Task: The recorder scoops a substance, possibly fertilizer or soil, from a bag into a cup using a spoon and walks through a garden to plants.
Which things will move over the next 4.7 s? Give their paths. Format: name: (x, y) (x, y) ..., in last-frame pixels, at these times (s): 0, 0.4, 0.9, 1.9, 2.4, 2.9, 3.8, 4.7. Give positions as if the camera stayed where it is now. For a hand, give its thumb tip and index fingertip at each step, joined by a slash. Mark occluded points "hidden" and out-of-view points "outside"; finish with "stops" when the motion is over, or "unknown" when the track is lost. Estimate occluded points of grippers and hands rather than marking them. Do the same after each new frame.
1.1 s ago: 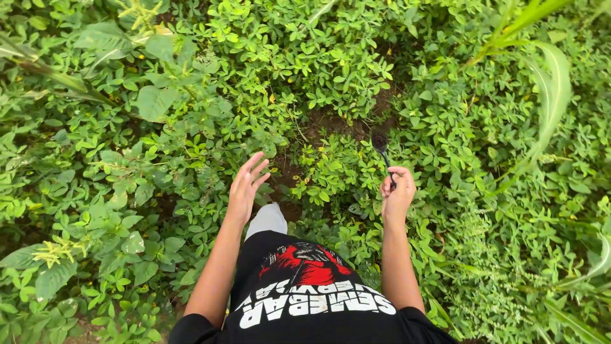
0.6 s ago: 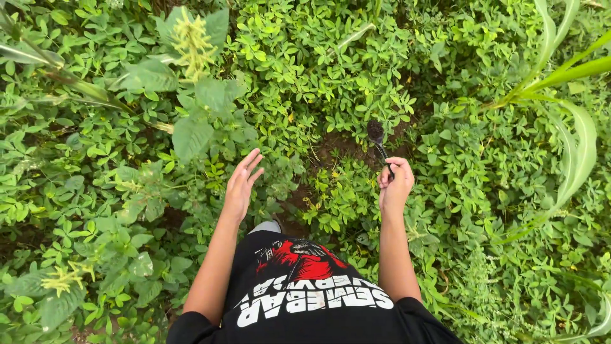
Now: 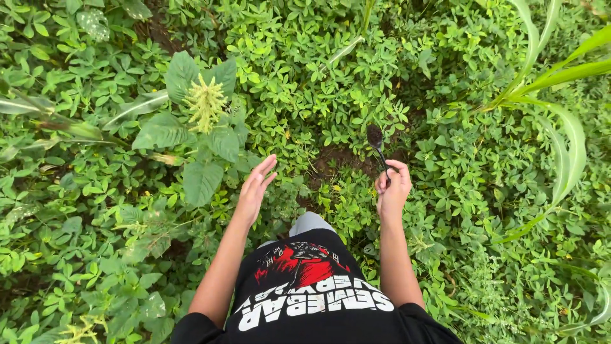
black plastic spoon: (379, 150) (369, 135) (365, 115) (315, 121) hidden hidden (312, 129) (347, 123)
left hand: (260, 174)/(271, 158) (254, 159)/(269, 144) (266, 134)/(273, 121) (265, 129)/(264, 125) (267, 139)/(265, 136) (268, 142)/(268, 140) (280, 134)/(283, 127) (263, 158)/(267, 140)
right hand: (390, 168)/(388, 162) (384, 147)/(378, 141) (380, 125)/(373, 122) (322, 125)/(321, 124) (290, 110)/(288, 110) (299, 130)/(296, 122) (315, 136)/(315, 132) (354, 141)/(355, 129)

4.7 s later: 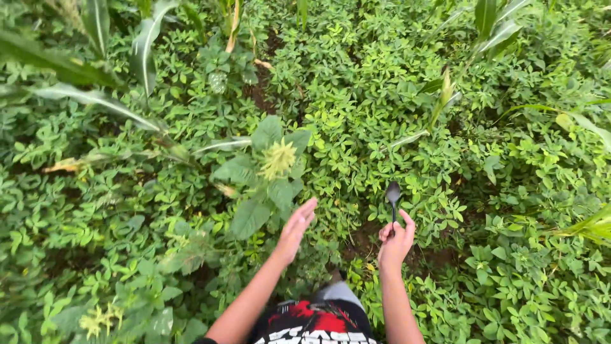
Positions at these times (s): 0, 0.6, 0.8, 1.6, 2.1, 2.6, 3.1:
black plastic spoon: (393, 204) (370, 174) (363, 179) (248, 245) outside outside outside
left hand: (304, 213)/(313, 198) (259, 242)/(261, 221) (262, 253)/(261, 230) outside outside outside outside
right hand: (397, 222)/(400, 211) (379, 192)/(375, 183) (375, 197)/(369, 190) (270, 252)/(263, 251) outside outside outside

